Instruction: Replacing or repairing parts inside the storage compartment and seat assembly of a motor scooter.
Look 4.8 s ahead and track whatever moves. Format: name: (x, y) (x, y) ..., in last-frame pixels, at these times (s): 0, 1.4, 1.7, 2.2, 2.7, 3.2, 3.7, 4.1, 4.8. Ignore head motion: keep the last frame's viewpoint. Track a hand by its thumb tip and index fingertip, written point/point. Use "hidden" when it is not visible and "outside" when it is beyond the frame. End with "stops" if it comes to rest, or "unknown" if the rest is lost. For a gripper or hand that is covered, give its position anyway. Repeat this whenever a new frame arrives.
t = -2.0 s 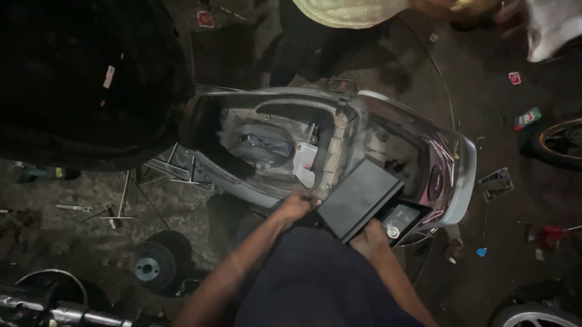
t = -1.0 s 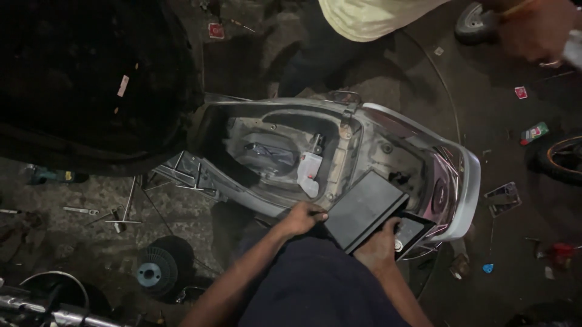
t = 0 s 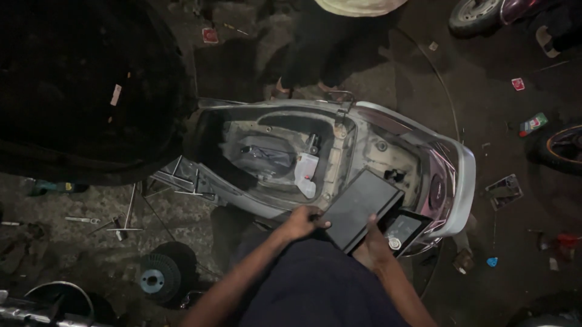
grey and black plastic box with cover panel: (371, 214) (370, 213) (370, 211) (347, 206) (340, 206) (318, 202) (310, 192) (304, 191) (331, 207)
left hand: (329, 226)/(321, 218) (328, 227)/(323, 225) (328, 228)/(321, 226) (326, 213)/(324, 216) (328, 219)/(319, 200) (302, 209)/(299, 199) (292, 202)/(298, 198) (288, 205)/(298, 208) (313, 220)/(305, 202)
right hand: (373, 215)/(344, 211) (348, 227)/(342, 222) (343, 227)/(337, 224) (321, 239)/(320, 223) (321, 245)/(318, 223) (344, 249)/(343, 220) (338, 249)/(337, 216) (341, 250)/(340, 216) (318, 265)/(330, 214)

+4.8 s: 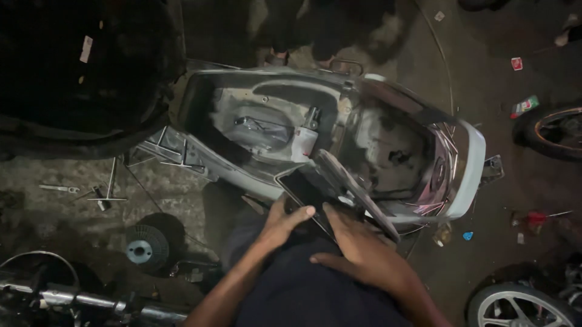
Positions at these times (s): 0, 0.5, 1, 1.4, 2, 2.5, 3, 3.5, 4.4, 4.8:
grey and black plastic box with cover panel: (329, 196) (314, 186) (319, 187) (319, 187) (319, 188) (320, 188) (326, 190) (326, 190) (323, 188) (326, 193)
left hand: (309, 208)/(301, 188) (295, 197)/(289, 191) (296, 200)/(294, 190) (297, 198)/(293, 203) (297, 198)/(294, 199) (297, 197)/(298, 194) (301, 199)/(304, 195) (301, 199)/(303, 189) (298, 197)/(309, 199) (299, 200)/(305, 204)
right hand: (314, 258)/(329, 204) (375, 239)/(364, 234) (350, 191)/(341, 188) (352, 199)/(341, 199) (350, 203)/(339, 209) (344, 206)/(336, 211) (346, 203)/(338, 203) (349, 202)/(341, 198) (350, 209)/(344, 206) (359, 200)/(349, 193)

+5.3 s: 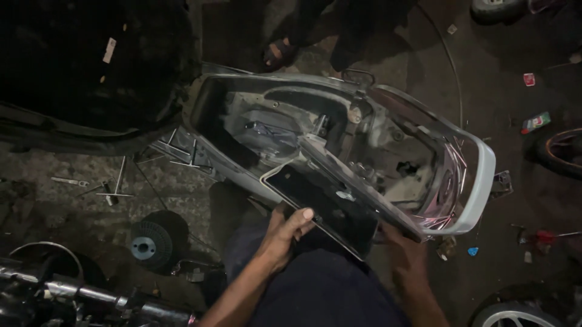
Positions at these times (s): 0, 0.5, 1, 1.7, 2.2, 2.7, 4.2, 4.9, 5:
grey and black plastic box with cover panel: (331, 198) (330, 197) (328, 197) (333, 185) (332, 185) (318, 194) (280, 224) stops
left hand: (306, 210)/(307, 203) (308, 207)/(307, 202) (307, 211)/(305, 195) (309, 207)/(304, 189) (231, 215)/(241, 198) (281, 209)/(287, 196) (287, 246)/(285, 246) (286, 239)/(281, 226) (291, 232)/(286, 223)
right hand: (387, 230)/(381, 221) (361, 301)/(359, 241) (348, 292)/(354, 219) (331, 236)/(329, 211) (337, 230)/(328, 208) (332, 234)/(320, 217) (313, 253)/(310, 245) (314, 252)/(306, 242) (314, 248)/(301, 233)

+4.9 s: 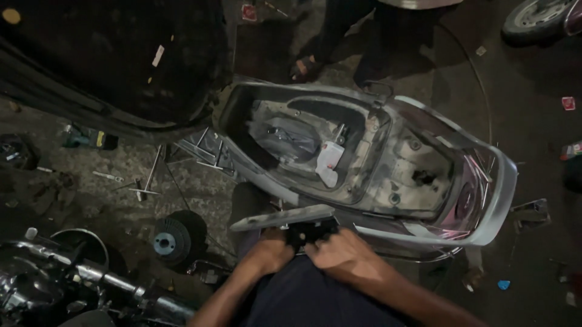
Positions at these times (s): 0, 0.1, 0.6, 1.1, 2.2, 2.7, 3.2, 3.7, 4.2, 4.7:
grey and black plastic box with cover panel: (289, 225) (290, 224) (291, 223) (287, 219) (284, 230) (281, 224) (276, 213) (290, 194) (275, 196) (279, 203)
left hand: (294, 244)/(291, 230) (300, 236)/(295, 228) (292, 245)/(293, 243) (304, 256)/(302, 252) (285, 261)/(282, 263) unknown
right hand: (321, 257)/(314, 246) (322, 252)/(310, 238) (321, 254)/(314, 243) (313, 248)/(316, 244) unknown

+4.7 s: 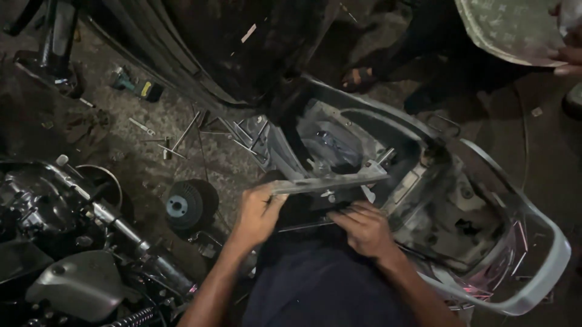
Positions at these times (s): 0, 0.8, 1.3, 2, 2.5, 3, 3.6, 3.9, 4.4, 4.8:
grey and black plastic box with cover panel: (323, 200) (334, 210) (335, 210) (335, 211) (333, 212) (334, 213) (333, 211) (324, 210) (336, 208) (326, 210)
left hand: (285, 192)/(291, 185) (265, 190)/(288, 195) (271, 197)/(285, 197) (274, 197)/(284, 194) (275, 196)/(281, 198) (275, 200)/(287, 196) (272, 194)/(290, 195) (277, 191)/(297, 196) (276, 189)/(290, 193) (276, 188)/(295, 194)
right hand: (348, 223)/(333, 212) (359, 236)/(342, 221) (362, 231)/(344, 220) (359, 234)/(343, 220) (353, 240)/(342, 222) (356, 240)/(343, 222) (356, 242)/(343, 220) (351, 239)/(338, 222) (355, 235)/(342, 218) (350, 247)/(337, 221)

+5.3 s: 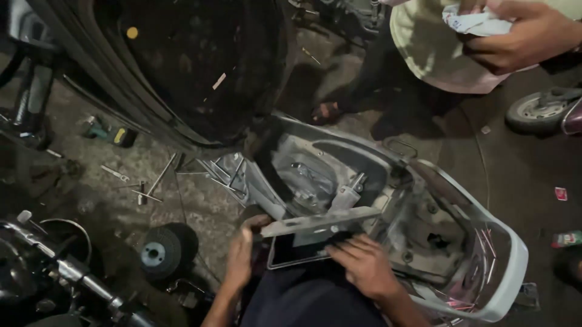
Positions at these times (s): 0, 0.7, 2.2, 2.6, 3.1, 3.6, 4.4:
grey and black plastic box with cover panel: (316, 235) (297, 165) (275, 271) hidden hidden hidden hidden
black scooter seat: (177, 65) (177, 65) (213, 89) (280, 84) (283, 88) (272, 91) (279, 99)
metal T-handle socket wrench: hidden hidden (209, 157) (209, 157) (209, 157) (213, 158) (241, 186)
left hand: (248, 228)/(266, 219) (272, 183)/(273, 166) (285, 160)/(280, 152) (290, 141)/(291, 136) (311, 143)/(308, 142) (300, 131)/(300, 137) (303, 141)/(300, 143)
right hand: (343, 263)/(332, 247) (325, 175)/(315, 168) (269, 248)/(268, 245) (240, 183)/(238, 181) (227, 159)/(224, 151) (241, 170)/(244, 166) (266, 201)/(260, 189)

